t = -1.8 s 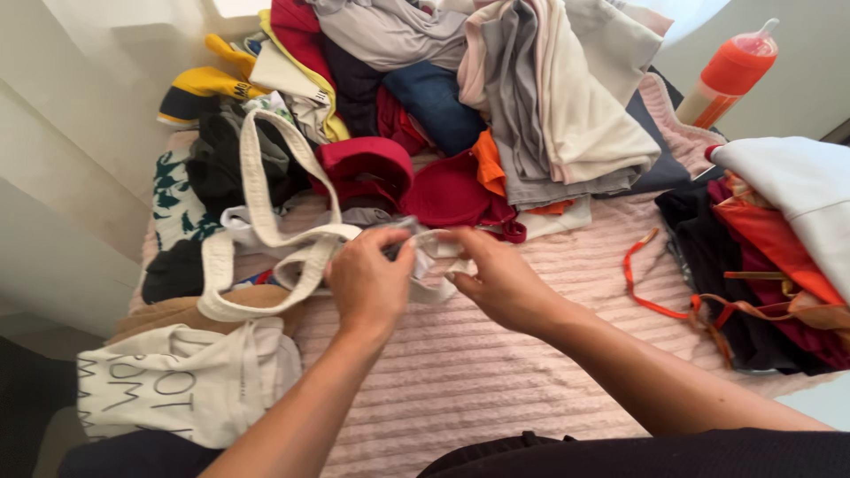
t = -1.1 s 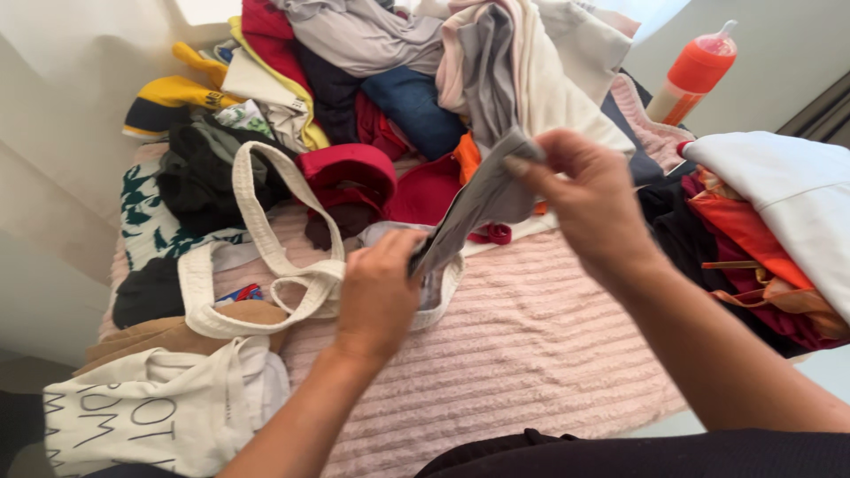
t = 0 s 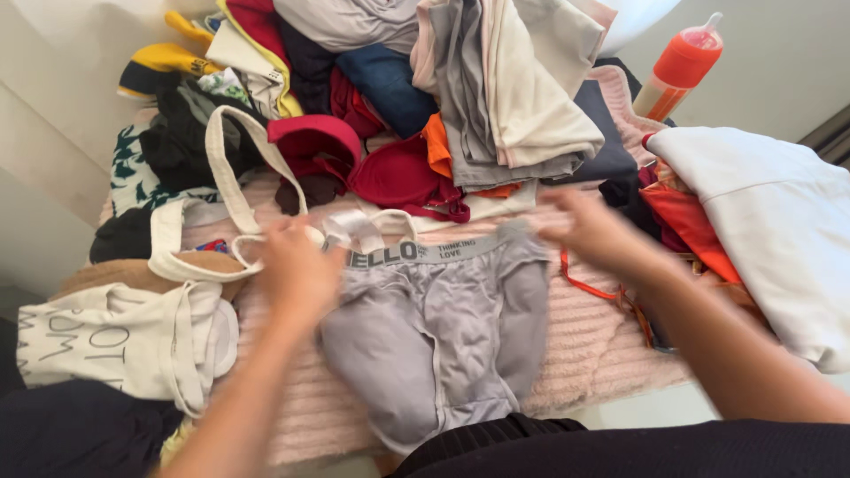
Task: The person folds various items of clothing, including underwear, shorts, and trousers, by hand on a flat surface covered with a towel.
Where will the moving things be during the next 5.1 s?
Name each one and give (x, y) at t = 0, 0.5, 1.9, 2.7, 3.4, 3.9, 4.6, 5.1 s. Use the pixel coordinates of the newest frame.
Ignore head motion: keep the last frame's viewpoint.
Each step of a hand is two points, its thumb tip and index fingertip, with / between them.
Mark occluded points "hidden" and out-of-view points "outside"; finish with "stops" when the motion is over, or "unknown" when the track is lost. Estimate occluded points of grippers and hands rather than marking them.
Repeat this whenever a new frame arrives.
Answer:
gray briefs with lettered waistband: (436, 325) (442, 329) (439, 322) (474, 333) (493, 144) (475, 300) (473, 284) (463, 282)
left hand: (343, 249)/(310, 216) (420, 337)/(403, 289) (346, 282)/(326, 282) (483, 279)/(467, 270) (434, 174)/(455, 149) (436, 327)/(458, 308) (427, 254)/(414, 236) (458, 283)/(443, 240)
right hand: (536, 231)/(538, 197) (492, 321)/(485, 274) (527, 235)/(535, 244) (485, 254)/(478, 257) (595, 172)/(572, 155) (550, 331)/(538, 331) (525, 296)/(526, 291) (488, 327)/(483, 274)

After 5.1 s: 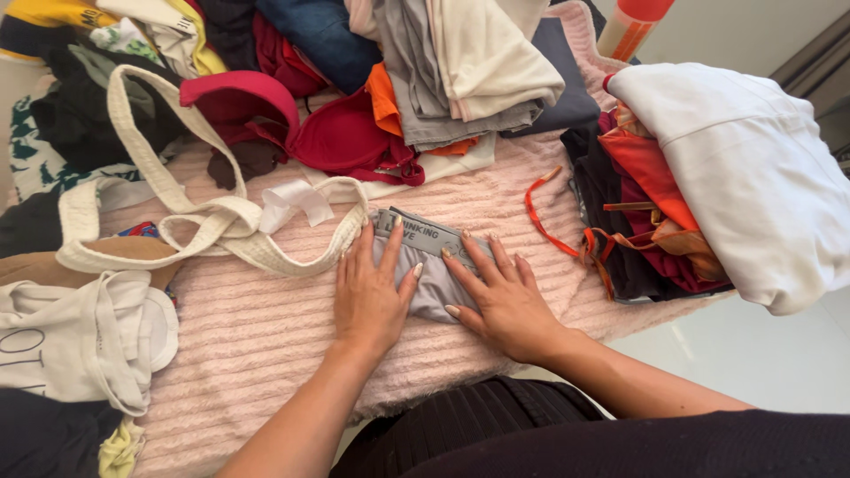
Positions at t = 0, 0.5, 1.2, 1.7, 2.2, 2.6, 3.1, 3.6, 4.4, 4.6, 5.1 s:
gray briefs with lettered waistband: (425, 266) (428, 273) (154, 373) outside (68, 415) (92, 424) outside stops
orange shorts: (385, 101) (385, 101) (385, 101) (385, 101) (385, 101) (385, 101) (385, 101) (383, 89) (395, 149) (448, 217) (401, 246)
left hand: (418, 268)/(400, 221) (393, 257)/(389, 259) outside outside outside outside (307, 238)/(304, 195) (412, 137)/(392, 120) (376, 139)/(325, 106) (374, 218)/(329, 167) (299, 272)/(319, 252)
right hand: (453, 313)/(446, 256) (448, 285)/(465, 219) (179, 374)/(175, 361) (38, 394)/(2, 376) outside (113, 428)/(92, 391) (389, 217)/(379, 195) (456, 166)/(436, 143) (433, 116)/(420, 117) (496, 94)/(458, 110) (544, 276)/(533, 274)

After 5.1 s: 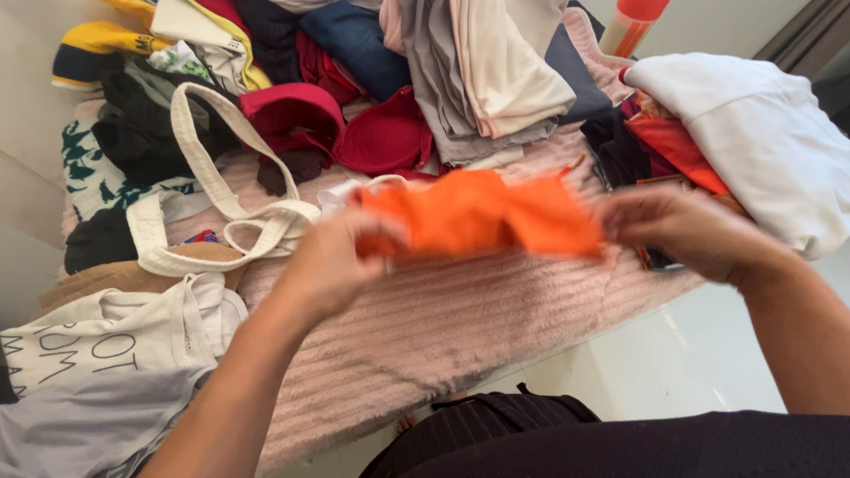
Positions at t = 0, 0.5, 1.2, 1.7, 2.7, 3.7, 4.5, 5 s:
orange shorts: (478, 216) (466, 258) (460, 319) (453, 268) (453, 254) (459, 231) (465, 248) (457, 254)
left hand: (390, 246)/(404, 227) (386, 281)/(363, 269) (411, 340)/(392, 302) (340, 204)/(322, 180) (389, 288)/(353, 281) (377, 185)/(335, 165) (395, 266)/(337, 255) (389, 276)/(336, 260)
right hand: (602, 237)/(588, 238) (538, 260)/(542, 244) (511, 249)/(512, 226) (512, 219)/(532, 187) (480, 321)/(468, 277) (565, 172)/(569, 165) (552, 239)/(575, 220) (486, 255)/(501, 206)

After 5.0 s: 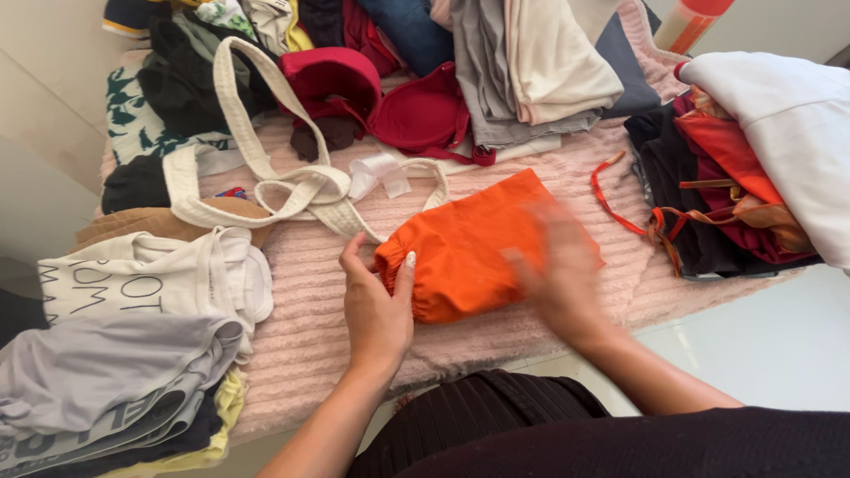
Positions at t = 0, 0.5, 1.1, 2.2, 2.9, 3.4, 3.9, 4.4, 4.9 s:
orange shorts: (481, 248) (480, 256) (506, 210) (505, 258) (513, 259) (569, 168) (509, 254) stops
left hand: (408, 260)/(357, 236) (404, 267)/(369, 247) (426, 257)/(396, 244) (469, 310)/(456, 242) (517, 221)/(493, 222) (553, 128)/(513, 92) (480, 252)/(459, 264) (521, 232)/(517, 184) (514, 243)/(494, 190)
right hand: (510, 254)/(533, 206) (516, 243)/(522, 198) (581, 198)/(573, 177) (561, 250)/(571, 204) (569, 286)/(546, 307) (635, 163)/(629, 166) (561, 262)/(551, 284) (517, 250)/(533, 198) (520, 252)/(541, 201)

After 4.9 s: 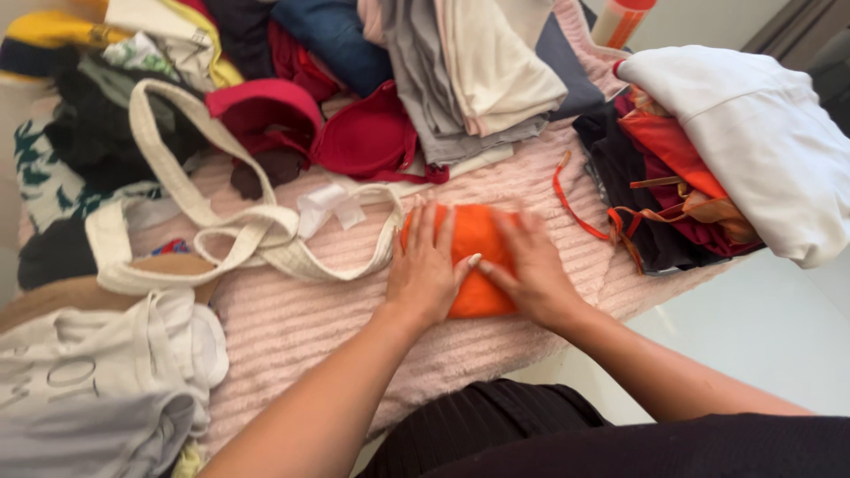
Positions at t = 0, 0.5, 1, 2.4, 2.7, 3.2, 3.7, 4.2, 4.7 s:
orange shorts: (471, 259) (437, 277) (88, 381) (67, 442) outside stops
maroon leggings: (303, 61) (303, 61) (303, 61) (303, 61) (303, 61) (303, 61) (303, 61) (292, 68) (272, 66)
left hand: (476, 257)/(448, 205) (387, 272)/(386, 275) outside outside (120, 390)/(103, 354) (383, 205)/(392, 182) (404, 114)/(397, 99) (306, 66)/(261, 31) (286, 79)/(266, 83)
right hand: (483, 265)/(497, 210) (483, 266)/(462, 267) (132, 400)/(113, 359) outside (188, 360)/(139, 351) (479, 177)/(463, 153) (484, 117)/(483, 98) (424, 126)/(409, 94) (394, 147)/(373, 111)

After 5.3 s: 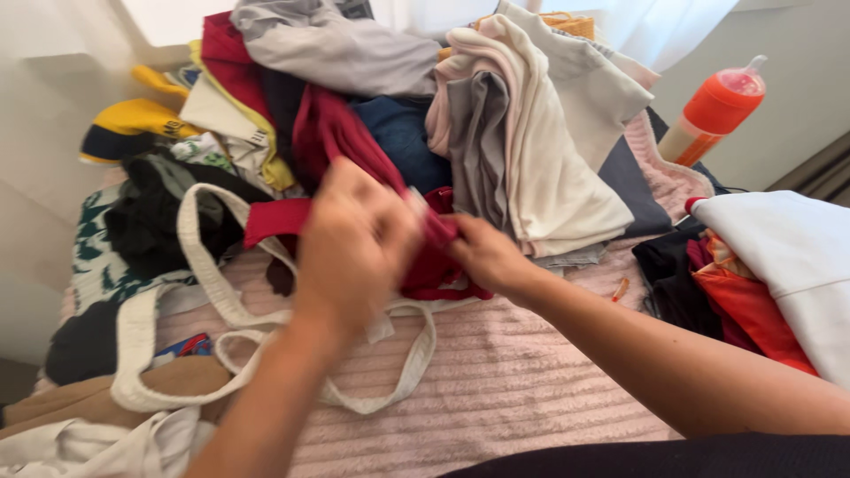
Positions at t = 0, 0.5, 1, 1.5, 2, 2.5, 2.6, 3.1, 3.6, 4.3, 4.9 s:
maroon leggings: (365, 166) (393, 332) (414, 426) outside (152, 465) (327, 473) (337, 452) (302, 387) outside outside outside
left hand: (415, 209)/(397, 229) (386, 342)/(333, 274) (361, 319)/(344, 327) outside outside outside (60, 430)/(71, 447) outside outside outside outside
right hand: (448, 244)/(441, 229) (436, 332)/(440, 305) (444, 371)/(444, 359) (415, 462)/(420, 420) (693, 308)/(685, 298) (625, 405)/(642, 398) (599, 385)/(600, 385) (758, 378)/(731, 341) (573, 411)/(627, 357) (612, 389)/(606, 378) (618, 474)/(711, 454)

